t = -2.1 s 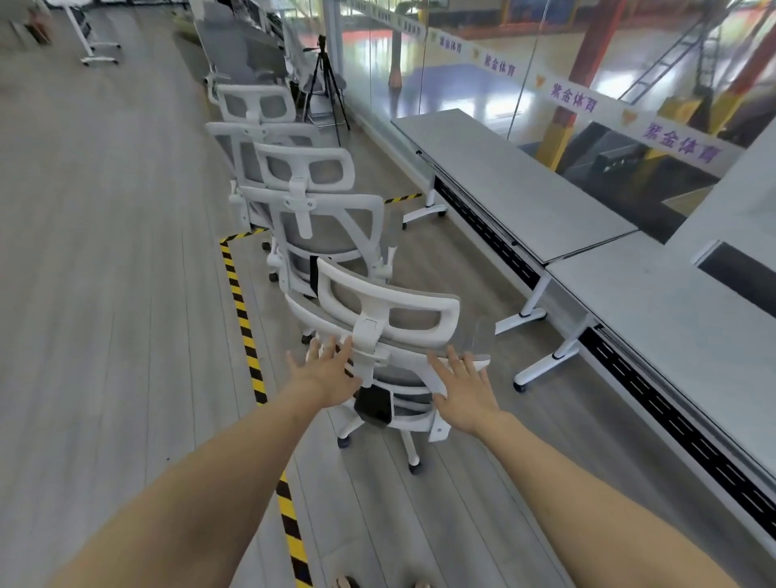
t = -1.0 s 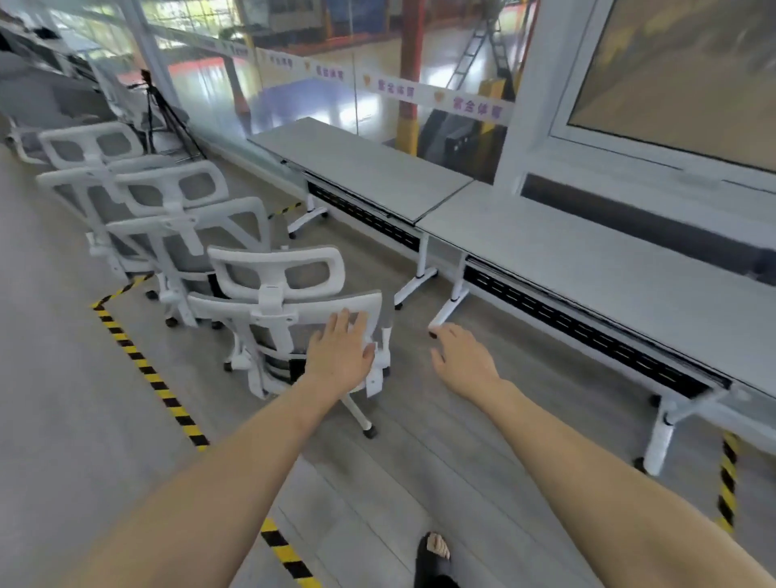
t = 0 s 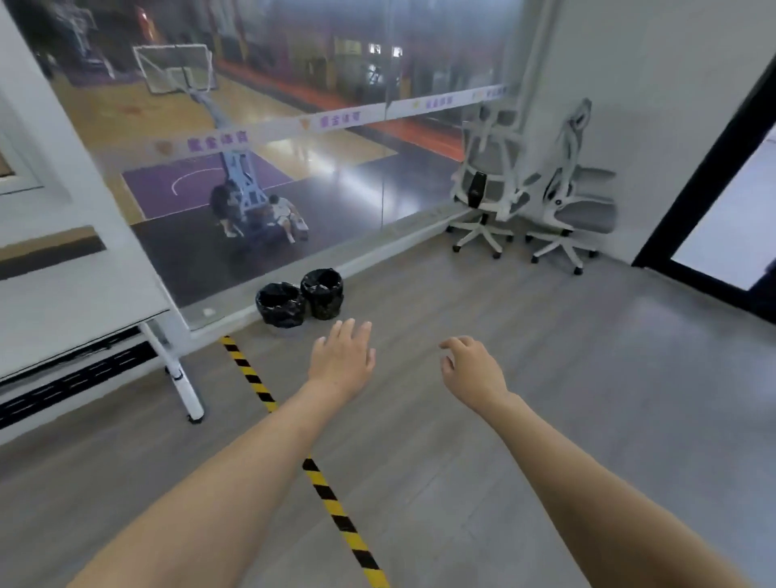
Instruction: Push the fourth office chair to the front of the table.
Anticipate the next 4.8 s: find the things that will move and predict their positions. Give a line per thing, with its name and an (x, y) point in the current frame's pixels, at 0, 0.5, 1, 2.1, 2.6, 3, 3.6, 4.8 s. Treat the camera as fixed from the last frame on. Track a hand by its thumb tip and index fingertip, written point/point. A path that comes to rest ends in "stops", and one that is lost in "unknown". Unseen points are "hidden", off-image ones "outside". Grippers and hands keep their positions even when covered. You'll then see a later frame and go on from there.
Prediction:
white mesh office chair: (491, 179) (491, 179) (491, 179) (491, 179) (484, 177) (482, 184) (482, 193) (488, 215)
left hand: (371, 348)/(365, 321) (527, 262)/(522, 249) (599, 199)/(598, 192) (496, 133)/(492, 133) (487, 125)/(484, 127) (484, 126)/(481, 127) (481, 129)/(481, 127) (508, 160)/(506, 150)
right hand: (446, 355)/(443, 346) (586, 271)/(584, 268) (637, 220)/(635, 219) (523, 132)/(521, 132) (511, 127)/(514, 124) (505, 136)/(506, 135) (507, 141)/(508, 139) (540, 159)/(537, 159)

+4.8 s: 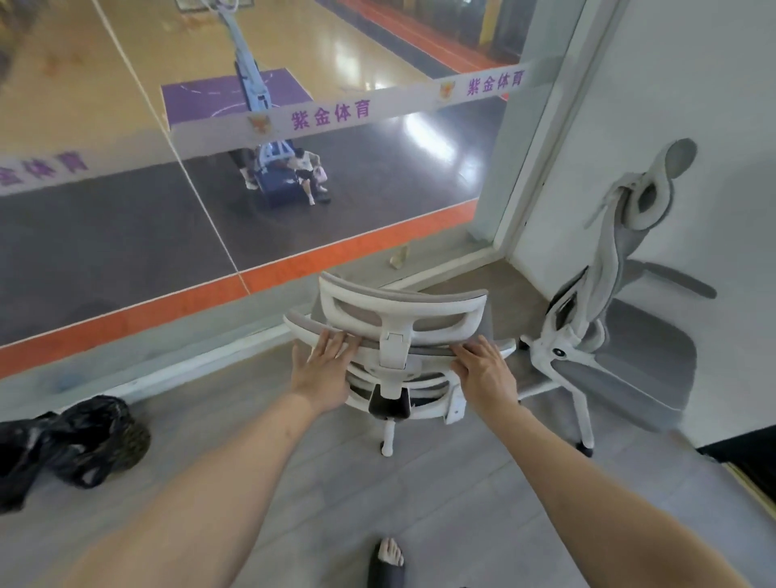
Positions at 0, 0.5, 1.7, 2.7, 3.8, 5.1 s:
white mesh office chair: (398, 361) (334, 465) outside outside hidden hidden
left hand: (340, 377)/(354, 333) outside/(252, 530) unknown
right hand: (456, 362)/(455, 352) (401, 502)/(391, 474) outside unknown

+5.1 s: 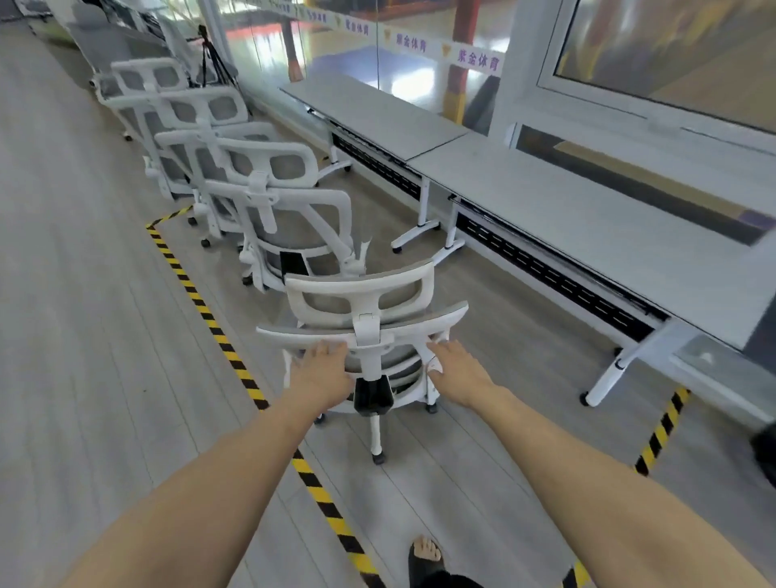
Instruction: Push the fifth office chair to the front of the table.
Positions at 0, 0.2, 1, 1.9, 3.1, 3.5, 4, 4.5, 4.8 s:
left hand: (344, 374)/(342, 342) (382, 398)/(381, 371) outside unknown
right hand: (434, 368)/(430, 343) (474, 418)/(471, 396) unknown

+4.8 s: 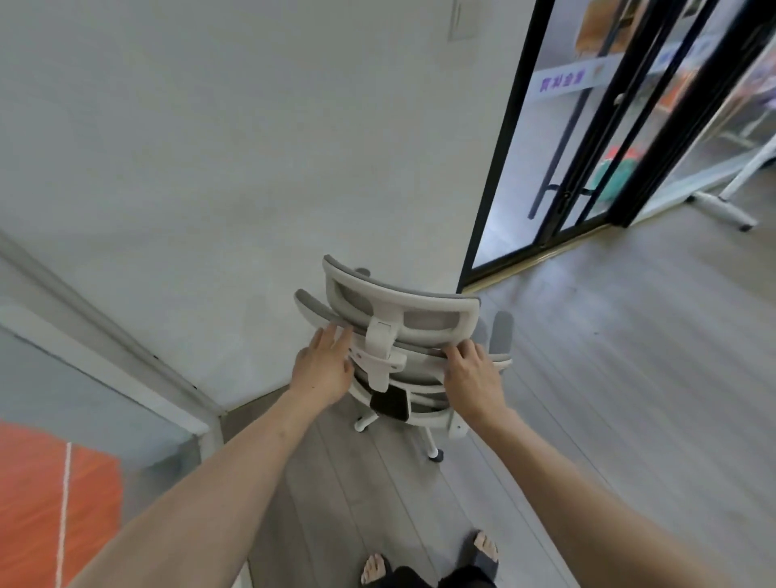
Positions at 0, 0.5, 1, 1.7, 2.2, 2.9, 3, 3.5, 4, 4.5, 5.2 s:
white mesh office chair: (400, 358) (420, 367) (499, 378) (692, 457) outside outside outside outside hidden hidden hidden
left hand: (346, 360)/(346, 326) (362, 370)/(380, 330) (490, 376)/(496, 344) outside outside outside outside unknown
right hand: (454, 374)/(446, 354) (468, 370)/(477, 358) (587, 400)/(599, 394) outside outside outside outside unknown

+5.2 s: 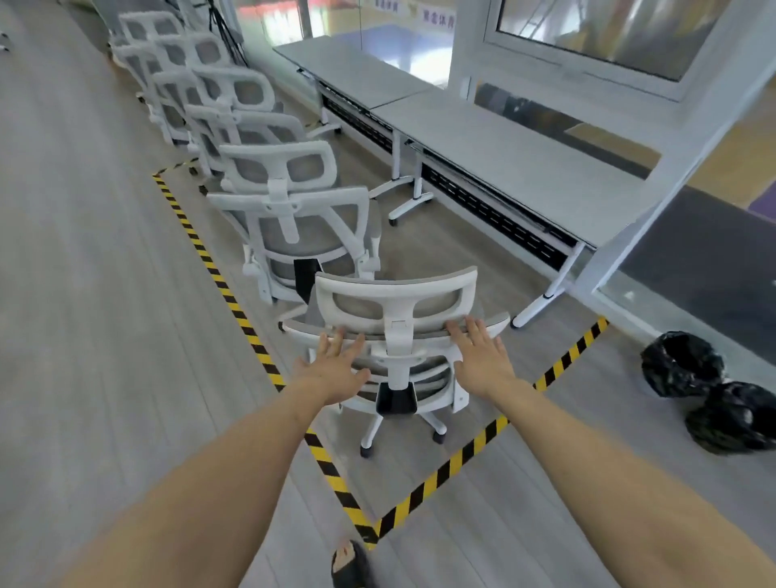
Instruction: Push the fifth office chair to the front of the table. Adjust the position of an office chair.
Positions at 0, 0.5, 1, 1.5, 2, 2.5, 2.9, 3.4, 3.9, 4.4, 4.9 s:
left hand: (367, 370)/(362, 335) (340, 361)/(339, 326) (297, 392)/(298, 356) (114, 379)/(126, 360) outside outside outside outside outside (31, 46)/(37, 46) (81, 36)/(88, 36)
right hand: (465, 361)/(452, 319) (437, 372)/(430, 325) (385, 389)/(389, 365) (209, 368)/(217, 354) (63, 308)/(73, 298) (22, 206)/(29, 203) outside/(4, 156) (22, 119)/(28, 118) (33, 78)/(38, 79) (74, 56)/(79, 56) (113, 44)/(121, 44)

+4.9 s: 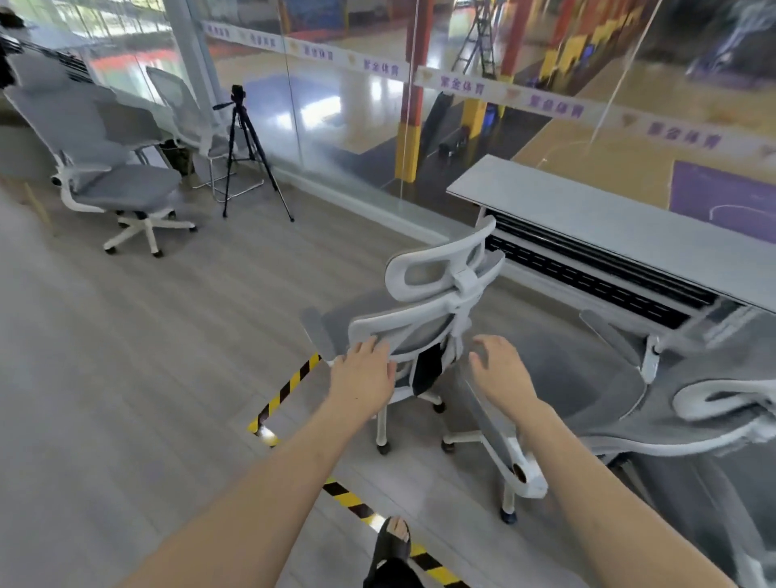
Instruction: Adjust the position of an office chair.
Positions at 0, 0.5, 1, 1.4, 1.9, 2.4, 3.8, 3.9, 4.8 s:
white mesh office chair: (412, 333) (409, 318) (385, 304) (366, 312) (363, 310) (375, 292) (421, 250) (422, 250) (421, 241)
left hand: (391, 359)/(385, 343) (390, 334)/(389, 303) (335, 314)/(343, 282) (304, 282)/(306, 260) (313, 258)/(301, 243) (332, 235)/(326, 223) (382, 195)/(383, 189) (383, 194)/(384, 187) (379, 189)/(384, 181)
right hand: (476, 356)/(476, 342) (455, 279)/(468, 264) (411, 274)/(430, 262) (362, 275)/(382, 269) (374, 285)/(412, 283) (388, 264)/(419, 269) (440, 219)/(465, 225) (441, 219)/(466, 224) (440, 211)/(464, 215)

